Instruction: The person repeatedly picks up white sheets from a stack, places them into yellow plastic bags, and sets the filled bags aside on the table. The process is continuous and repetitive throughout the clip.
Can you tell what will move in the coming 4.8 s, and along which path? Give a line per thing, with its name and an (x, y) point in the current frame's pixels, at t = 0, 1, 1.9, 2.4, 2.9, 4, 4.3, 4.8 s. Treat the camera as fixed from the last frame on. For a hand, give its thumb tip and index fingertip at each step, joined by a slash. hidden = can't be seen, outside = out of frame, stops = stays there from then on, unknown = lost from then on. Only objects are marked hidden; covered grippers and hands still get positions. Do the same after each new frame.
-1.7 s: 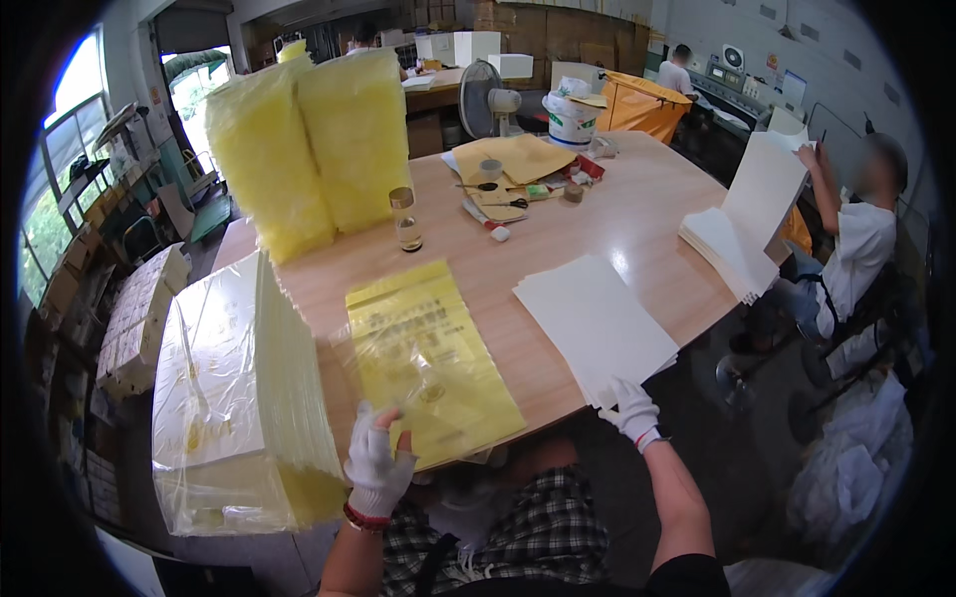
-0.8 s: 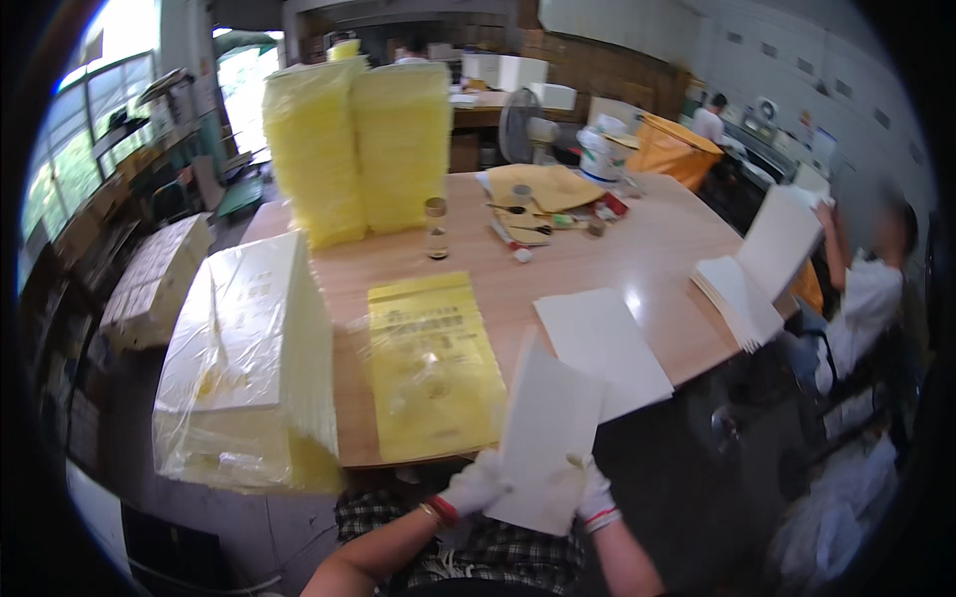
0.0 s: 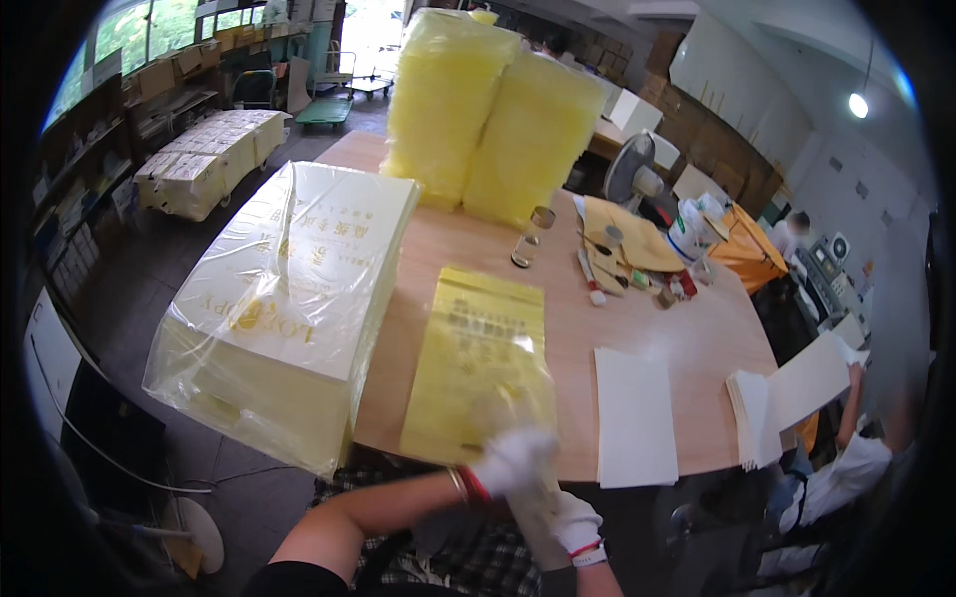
white paper sheets: (529, 496) (455, 492) (488, 439) (323, 230) (311, 248) stops
yellow printed plastic bag: (500, 418) (466, 457) (485, 451) (306, 262) stops
white paper sheets: (635, 415) (635, 415) (635, 415) (635, 415) (635, 415) (635, 415) (635, 415) (681, 422)
left hand: (539, 458)/(549, 445) (397, 494)/(388, 467) (431, 507)/(433, 508) (204, 320)/(213, 321) (329, 456)/(334, 453) (471, 370)/(473, 373) (526, 385)/(533, 370) (471, 419)/(481, 401)
right hand: (542, 509)/(549, 501) (505, 522)/(534, 491) (512, 523)/(512, 510) (343, 406)/(323, 409) (374, 506)/(367, 500) (517, 449)/(533, 442) (488, 408)/(495, 395) (589, 488)/(617, 463)

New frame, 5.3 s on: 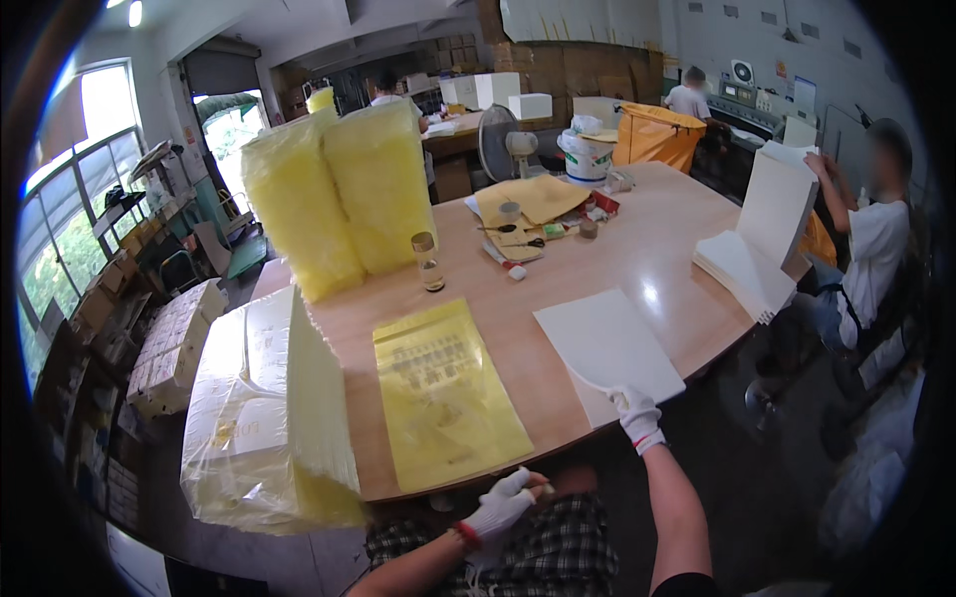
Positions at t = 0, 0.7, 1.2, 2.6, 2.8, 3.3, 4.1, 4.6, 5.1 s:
white paper sheets: (609, 349) (539, 444) (544, 431) (467, 506) (460, 507) (462, 447) (243, 383) stops
yellow printed plastic bag: (445, 393) (445, 393) (448, 388) (478, 482) (482, 518) (474, 459) (241, 398) stops
yellow printed plastic bag: hidden hidden hidden (388, 394) (388, 394) (388, 394) (388, 394) (424, 394) (435, 391)
left hand: (541, 490)/(544, 482) (549, 539)/(537, 498) (452, 382)/(462, 373) (425, 549)/(415, 547) outside (436, 525)/(435, 523) (279, 529)/(282, 529) (463, 457)/(458, 453) (432, 425)/(431, 422)
right hand: (614, 397)/(611, 396) (542, 484)/(545, 473) (570, 489)/(565, 467) (540, 526)/(544, 494) (549, 594)/(540, 569) (556, 494)/(554, 485) (374, 520)/(368, 516) (511, 530)/(508, 525) (459, 445)/(462, 446)

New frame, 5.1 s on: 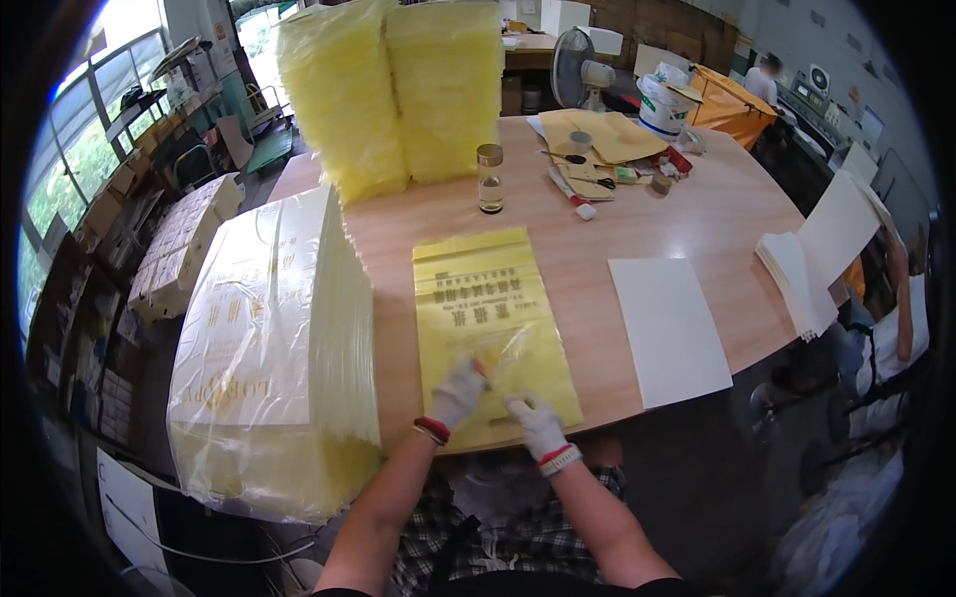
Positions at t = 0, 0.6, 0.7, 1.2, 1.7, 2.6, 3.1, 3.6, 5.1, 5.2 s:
white paper sheets: (668, 330) (668, 330) (668, 330) (676, 333) (614, 429) (571, 419) (510, 432) (501, 470) (228, 323) (228, 323)
yellow printed plastic bag: (490, 334) (490, 329) (489, 334) (488, 336) (488, 336) (528, 373) (510, 370) (507, 451) (224, 352) (224, 352)
left hand: (478, 372)/(477, 368) (500, 355)/(499, 325) (497, 376)/(493, 339) (530, 464)/(536, 449) (573, 474)/(570, 448) (627, 461)/(633, 440) (455, 411)/(454, 398) (452, 524)/(445, 522) (150, 443)/(149, 422) (149, 418)/(153, 396)
right hand: (506, 401)/(507, 401) (490, 405)/(490, 385) (511, 450)/(510, 436) (652, 412)/(659, 399) (670, 441)/(658, 438) (593, 456)/(600, 438) (582, 408)/(593, 374) (578, 510)/(576, 481) (385, 346)/(379, 329) (387, 322)/(384, 306)

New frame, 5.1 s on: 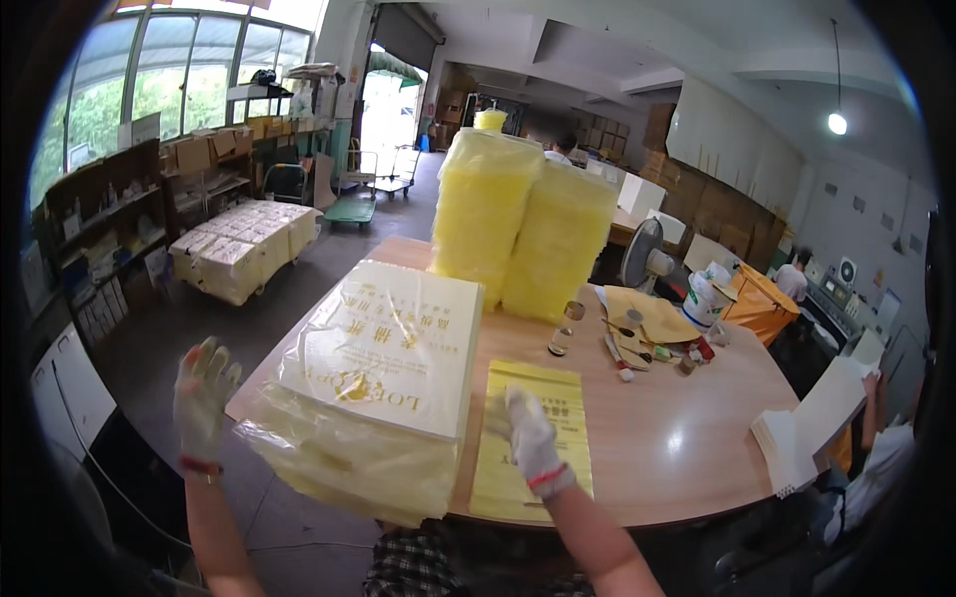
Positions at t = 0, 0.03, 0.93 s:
left hand: (210, 382)/(219, 365) (220, 361)/(234, 347) (328, 520)/(329, 506)
right hand: (507, 406)/(495, 397) (509, 393)/(499, 383) (617, 537)/(610, 534)

